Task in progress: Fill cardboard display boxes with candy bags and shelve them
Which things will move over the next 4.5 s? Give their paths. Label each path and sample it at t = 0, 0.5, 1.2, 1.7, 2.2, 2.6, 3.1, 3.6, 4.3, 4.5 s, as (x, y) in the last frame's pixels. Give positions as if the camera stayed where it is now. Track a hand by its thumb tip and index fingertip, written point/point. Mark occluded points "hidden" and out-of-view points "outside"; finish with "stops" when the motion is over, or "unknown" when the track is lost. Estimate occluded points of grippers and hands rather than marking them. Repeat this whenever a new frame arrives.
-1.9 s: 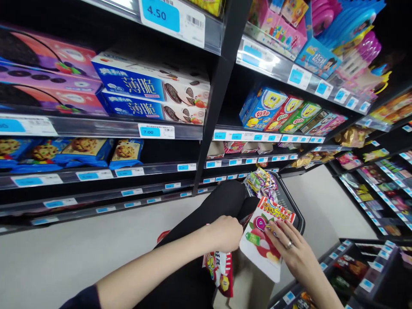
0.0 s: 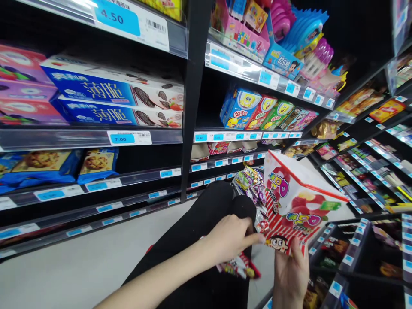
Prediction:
red-and-white striped cardboard display box: (295, 204) (258, 202) (219, 169) (202, 157) (200, 156) (199, 155) (201, 151) stops
red-and-white candy bag: (238, 266) (245, 250) (214, 238) (215, 242) (215, 244) (214, 243) (216, 225) (237, 205) (246, 202) (246, 200)
left hand: (265, 239)/(252, 232) (252, 227)/(239, 238) (215, 224)/(218, 232) (215, 233)/(215, 242) (214, 235)/(215, 243) (214, 234)/(215, 242) (213, 197)/(215, 215) (240, 186)/(243, 195) (238, 190)/(237, 194) (240, 190)/(237, 192)
right hand: (298, 233)/(306, 219) (281, 223)/(267, 219) (231, 183)/(228, 178) (207, 157)/(205, 154) (202, 150)/(204, 149) (201, 154)/(205, 150) (225, 224)/(221, 204) (245, 195)/(242, 195) (254, 203)/(253, 199) (254, 201)/(252, 198)

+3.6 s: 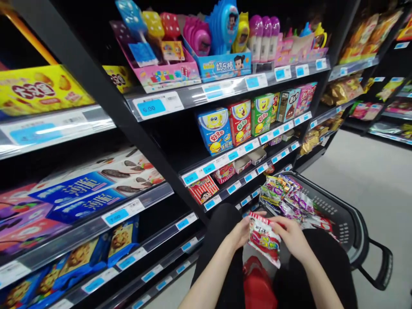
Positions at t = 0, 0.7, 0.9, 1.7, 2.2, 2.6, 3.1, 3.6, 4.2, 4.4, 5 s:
red-and-white candy bag: (264, 239) (279, 225) (276, 224) (277, 221) (277, 222) (276, 223) (277, 228) (280, 217) (281, 221) (281, 213) (280, 224)
left hand: (256, 215)/(268, 220) (263, 212)/(264, 218) (263, 213)/(264, 216) (271, 224)/(266, 206) (270, 221)/(270, 213) (266, 213)/(264, 219) (268, 219)/(264, 215) (267, 222)/(271, 213) (266, 214)/(267, 220) (267, 210)/(269, 216) (269, 217)/(264, 216)
right hand: (269, 222)/(266, 223) (288, 226)/(286, 218) (287, 223)/(285, 218) (291, 221)/(288, 211) (289, 223)/(288, 217) (288, 219)/(288, 223) (290, 220)/(288, 220) (298, 221)/(293, 215) (296, 219)/(295, 224) (304, 214)/(296, 219) (295, 217)/(295, 216)

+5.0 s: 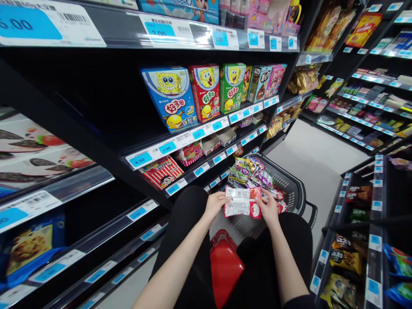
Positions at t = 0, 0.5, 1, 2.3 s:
right hand: (257, 194)/(256, 194) (260, 196)/(258, 199) (255, 197)/(256, 191) (255, 205)/(255, 203)

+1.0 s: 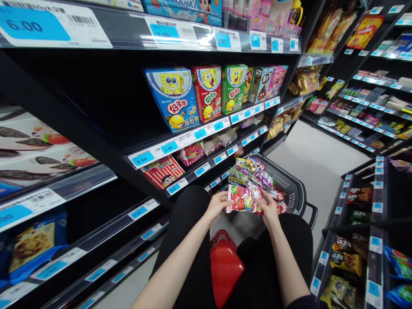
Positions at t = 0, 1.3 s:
right hand: (255, 197)/(257, 191) (255, 205)/(255, 203)

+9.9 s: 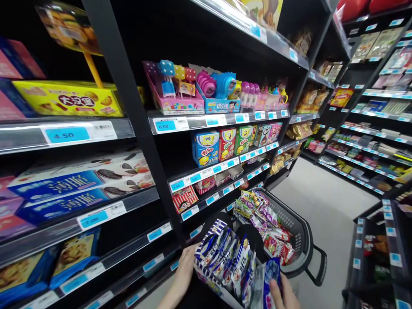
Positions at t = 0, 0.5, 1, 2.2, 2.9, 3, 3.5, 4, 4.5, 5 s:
blue-and-white striped display box of candy bags: (225, 262) (228, 243) stops
blue-and-white blueberry candy bag: (267, 285) (294, 277) (334, 266) outside outside outside outside (317, 299) (290, 262) (289, 254)
left hand: (197, 250)/(204, 249) (316, 302)/(295, 236) (303, 254)/(304, 226) (320, 272)/(316, 234) (314, 280)/(330, 263) (318, 286)/(330, 266) (325, 308)/(342, 290) outside/(302, 268) (267, 238)/(275, 243) (274, 229)/(268, 239)

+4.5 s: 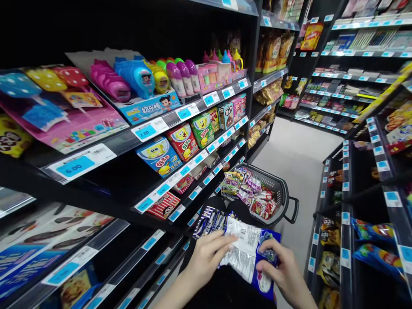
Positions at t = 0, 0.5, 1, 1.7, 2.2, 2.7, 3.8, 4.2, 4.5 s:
blue-and-white blueberry candy bag: (250, 253) (249, 246) (247, 255) (240, 255) (232, 255) (249, 244) (243, 242) (244, 239) (239, 246)
left hand: (230, 242)/(238, 240) (237, 229)/(233, 239) (228, 237)/(228, 246) (220, 234)/(217, 242) (209, 225)/(211, 233) (216, 234)/(218, 237) (221, 225)/(218, 226) (221, 224)/(211, 234) (216, 236)/(216, 241)
right hand: (255, 257)/(259, 258) (263, 234)/(262, 244) (265, 242)/(263, 249) (262, 241)/(260, 249) (256, 246)/(254, 253) (265, 255)/(258, 241) (276, 247)/(266, 236) (265, 236)/(279, 216) (261, 253)/(256, 255)

